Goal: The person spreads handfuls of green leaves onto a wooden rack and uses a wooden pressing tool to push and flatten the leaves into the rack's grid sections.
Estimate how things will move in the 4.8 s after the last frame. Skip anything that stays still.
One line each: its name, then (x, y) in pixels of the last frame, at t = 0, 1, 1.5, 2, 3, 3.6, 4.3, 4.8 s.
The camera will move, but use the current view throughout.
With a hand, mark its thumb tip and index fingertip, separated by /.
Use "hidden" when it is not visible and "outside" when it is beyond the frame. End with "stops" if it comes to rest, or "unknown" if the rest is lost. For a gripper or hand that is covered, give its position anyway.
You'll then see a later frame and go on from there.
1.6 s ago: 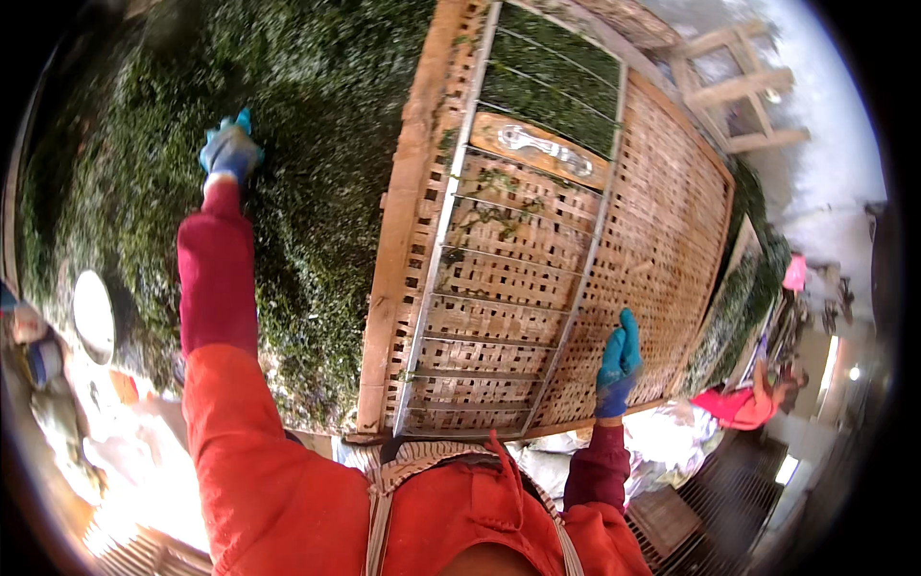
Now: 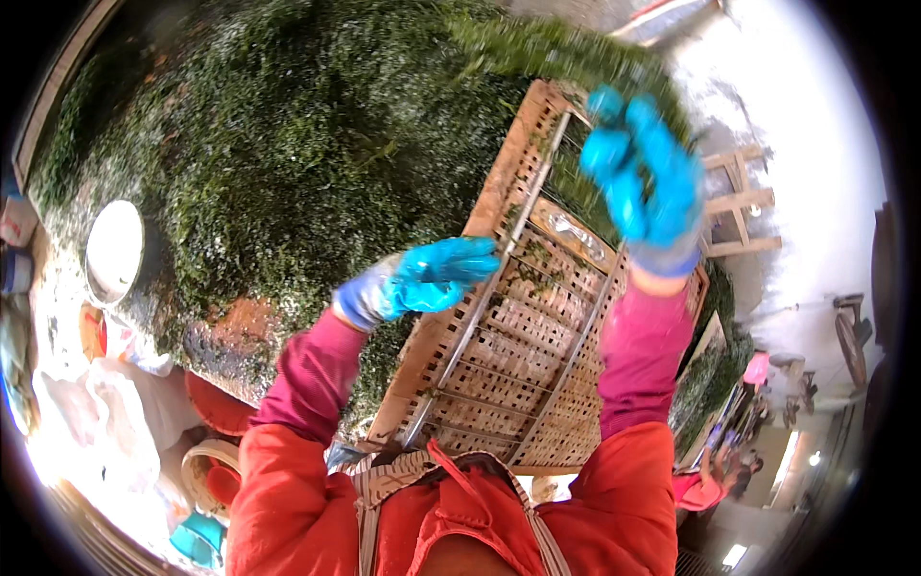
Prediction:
handful of green leaves: (576, 58) (527, 261) (530, 246) (525, 239) (521, 250) (515, 246) (530, 240) (544, 262)
left hand: (444, 286)/(482, 242) (532, 239)/(538, 185) (475, 254)/(480, 222) (246, 264)/(247, 251) (499, 211)/(521, 199) (484, 244)/(515, 185) (587, 288)/(594, 285) (448, 271)/(464, 226)
right hand: (626, 132)/(583, 107) (602, 294)/(595, 286) (564, 291)/(564, 268) (568, 287)/(567, 268) (591, 315)/(595, 300) (540, 279)/(542, 257) (524, 276)/(506, 256) (506, 261)/(515, 242)

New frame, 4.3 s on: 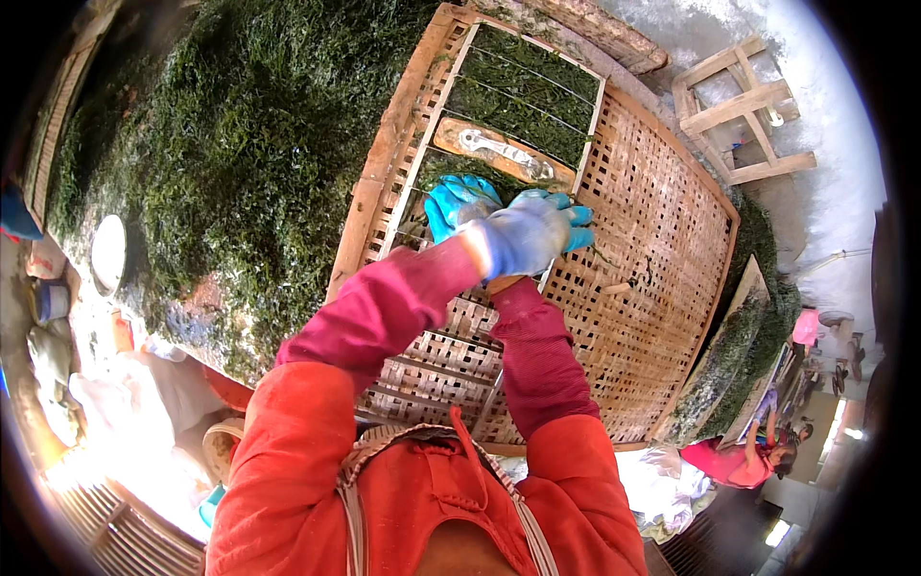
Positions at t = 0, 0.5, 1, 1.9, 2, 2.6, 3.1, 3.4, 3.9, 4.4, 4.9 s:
handful of green leaves: (492, 180) (509, 201) (513, 195) (485, 184) (485, 184) (485, 184) (433, 174) (446, 183) (490, 193) (480, 193) (480, 193)
left hand: (541, 219)/(552, 216) (356, 220)/(360, 170) (457, 195)/(468, 173) (182, 235)/(173, 213) (180, 220)/(176, 197) (496, 195)/(496, 167) (510, 245)/(515, 206) (533, 266)/(539, 218) (453, 217)/(470, 183) (354, 177)/(347, 149) (307, 177)/(306, 150)
right hand: (460, 215)/(440, 196) (422, 199)/(432, 176) (530, 230)/(534, 213) (528, 227)/(534, 206) (523, 227)/(530, 207) (527, 230)/(582, 209) (535, 243)/(543, 208) (553, 232)/(562, 204) (537, 242)/(545, 215) (497, 221)/(501, 182) (533, 200)/(522, 174)

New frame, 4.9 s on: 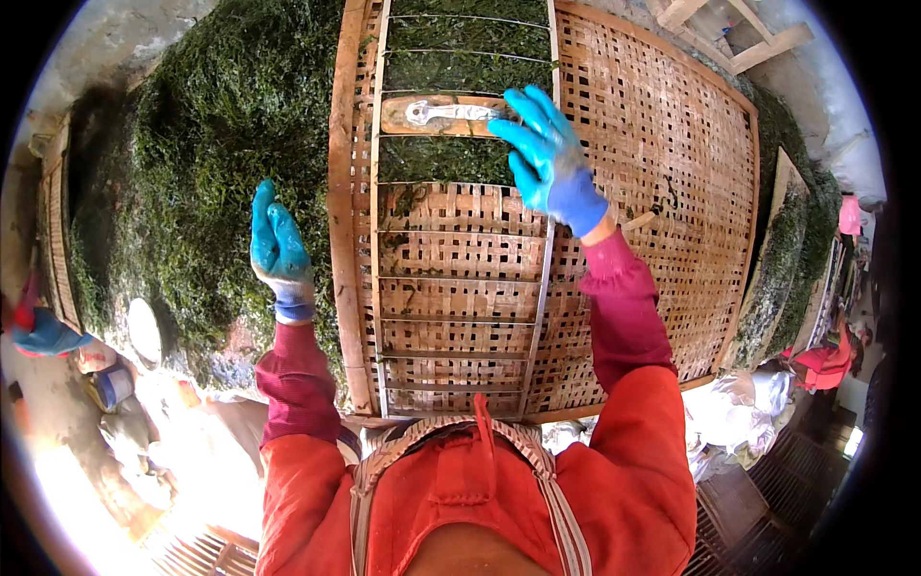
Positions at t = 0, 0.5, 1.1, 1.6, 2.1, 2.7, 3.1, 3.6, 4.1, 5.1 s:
wooden press with metal handle: (458, 115) (458, 115) (456, 129) (463, 161) stops
handful of green leaves: hidden hidden hidden hidden (247, 174) (170, 132) (234, 173) (109, 49) (339, 303) (477, 203)
left hand: (275, 211)/(266, 185) (276, 176)/(260, 147) (418, 116)/(425, 94) (353, 183)/(331, 128) (266, 204)/(267, 178) (167, 192)/(167, 182) (200, 218)/(165, 182) (271, 233)/(276, 220) (293, 245)/(328, 218) (448, 239)/(452, 198)
right hand: (513, 150)/(487, 127) (500, 156)/(486, 152) (595, 140)/(594, 121) (490, 117)/(492, 88) (503, 114)/(499, 92) (197, 206)/(191, 135) (217, 164)/(220, 166) unknown

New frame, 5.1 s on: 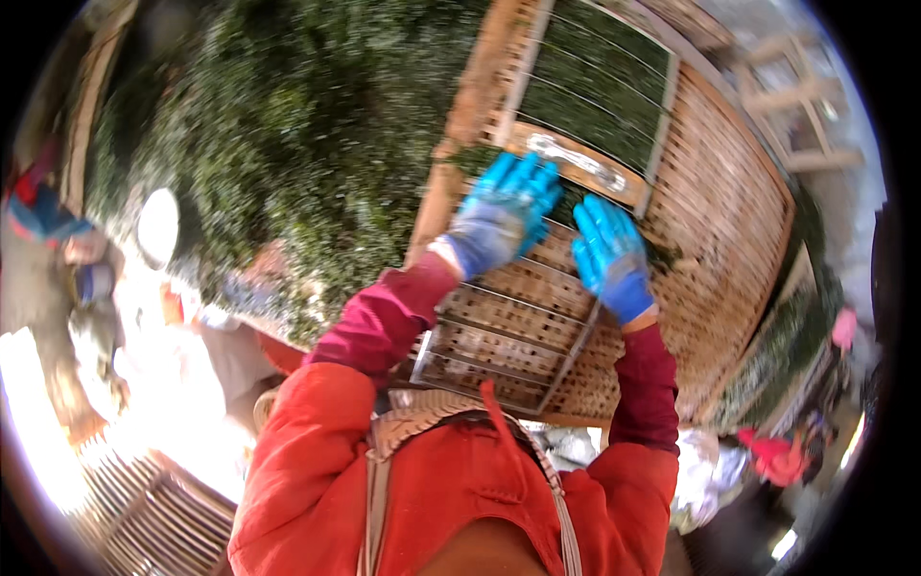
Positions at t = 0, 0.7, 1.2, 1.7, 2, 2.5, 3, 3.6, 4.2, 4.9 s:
handful of green leaves: (566, 202) (540, 188) (540, 188) (540, 188) (556, 197) (549, 198) (549, 193) (580, 211) (598, 218) (572, 202)
small tuft of green leaves: hidden (310, 207) (236, 157) (575, 155) hidden hidden hidden hidden hidden hidden
left hand: (533, 225)/(548, 190) (311, 220)/(311, 187) (213, 174)/(224, 130) (537, 150)/(566, 118) (512, 177)/(524, 140) (486, 202)/(503, 163) (513, 221)/(527, 185) (458, 189)/(477, 146) (494, 221)/(518, 179) (546, 235)/(569, 203)
right hand: (596, 233)/(602, 202) (581, 230)/(576, 204) (575, 231)/(570, 203) (585, 237)/(586, 211) (609, 247)/(613, 225) (587, 240)/(594, 207) (569, 241)/(570, 201) (490, 213)/(491, 177) (516, 212)/(524, 179) (596, 249)/(598, 229)

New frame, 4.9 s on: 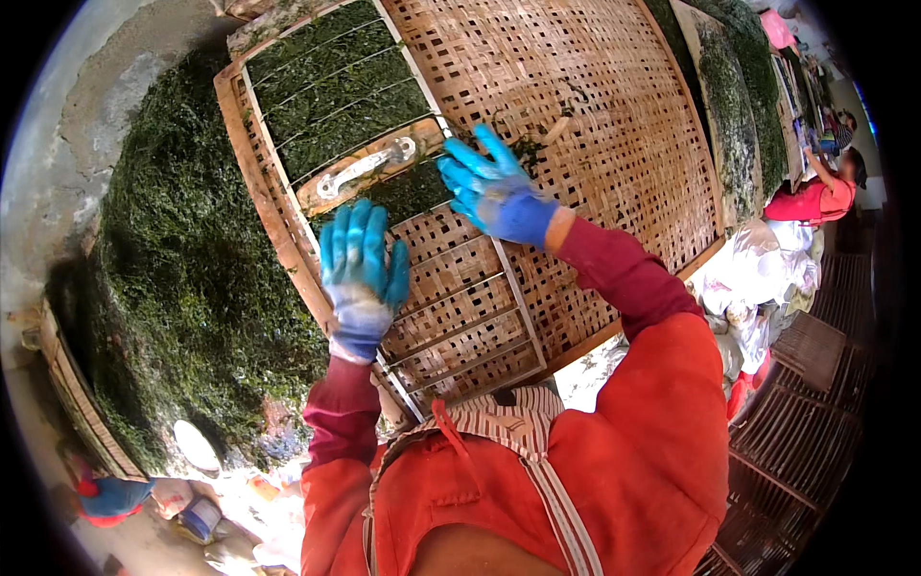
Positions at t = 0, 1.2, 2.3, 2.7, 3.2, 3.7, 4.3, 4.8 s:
wooden press with metal handle: (370, 166) (370, 166) (370, 166) (366, 171) (366, 170) (366, 170) (369, 160) (379, 183)
handful of green leaves: (407, 192) (399, 197) (364, 225) (392, 200) (392, 200) (392, 200) (392, 200) hidden
left hand: (396, 245)/(382, 209) (370, 250)/(350, 217) (314, 265)/(301, 238) (285, 334)/(273, 313) (345, 271)/(326, 241) (408, 241)/(389, 208) (353, 172)/(343, 159) (407, 217)/(396, 188)
right hand: (465, 203)/(453, 186) (477, 149)/(496, 110) (399, 238)/(352, 199) (349, 224)/(329, 216) (372, 264)/(341, 253) (421, 236)/(404, 214) (475, 161)/(460, 146) (377, 170)/(364, 142)

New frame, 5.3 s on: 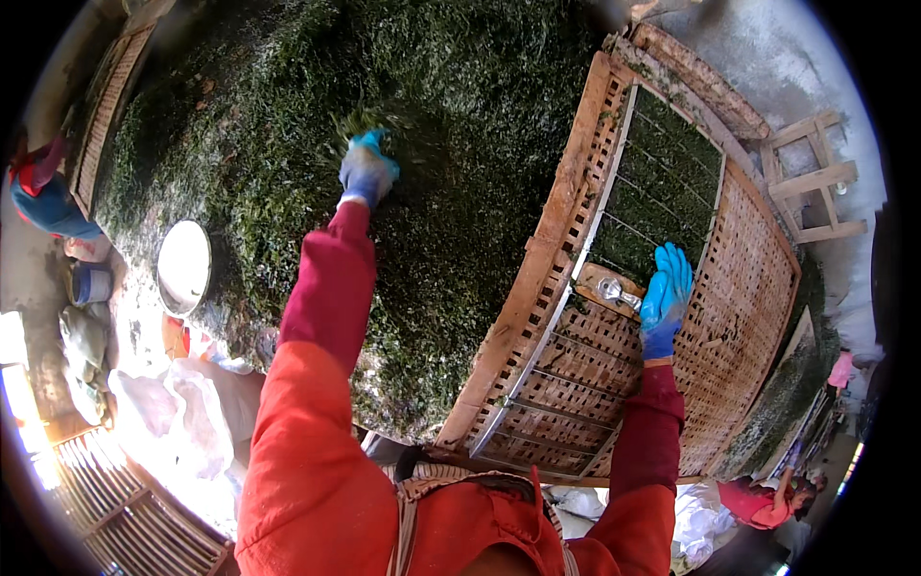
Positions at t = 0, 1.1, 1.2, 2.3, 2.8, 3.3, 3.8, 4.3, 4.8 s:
handful of green leaves: (377, 135) (449, 125) (456, 123) (511, 359) (570, 301) (608, 319) (587, 308) (587, 308) (577, 312)
small tuft of green leaves: hidden hidden hidden hidden hidden hidden (446, 354) (583, 341) hidden
left hand: (385, 169)/(379, 132) (389, 192)/(368, 162) (403, 191)/(398, 186) (508, 302)/(536, 310) (561, 268)/(524, 211) (581, 350)/(601, 318) (446, 375)/(454, 353) (556, 342)/(588, 317) (560, 348)/(573, 317)
right hand: (659, 270)/(660, 250) (436, 119)/(429, 125) (445, 86)/(434, 101) (515, 415)/(516, 402) (620, 352)/(628, 343) (629, 363)/(633, 337) (620, 352)/(621, 331) (613, 352)/(613, 331) (588, 353)/(594, 326)

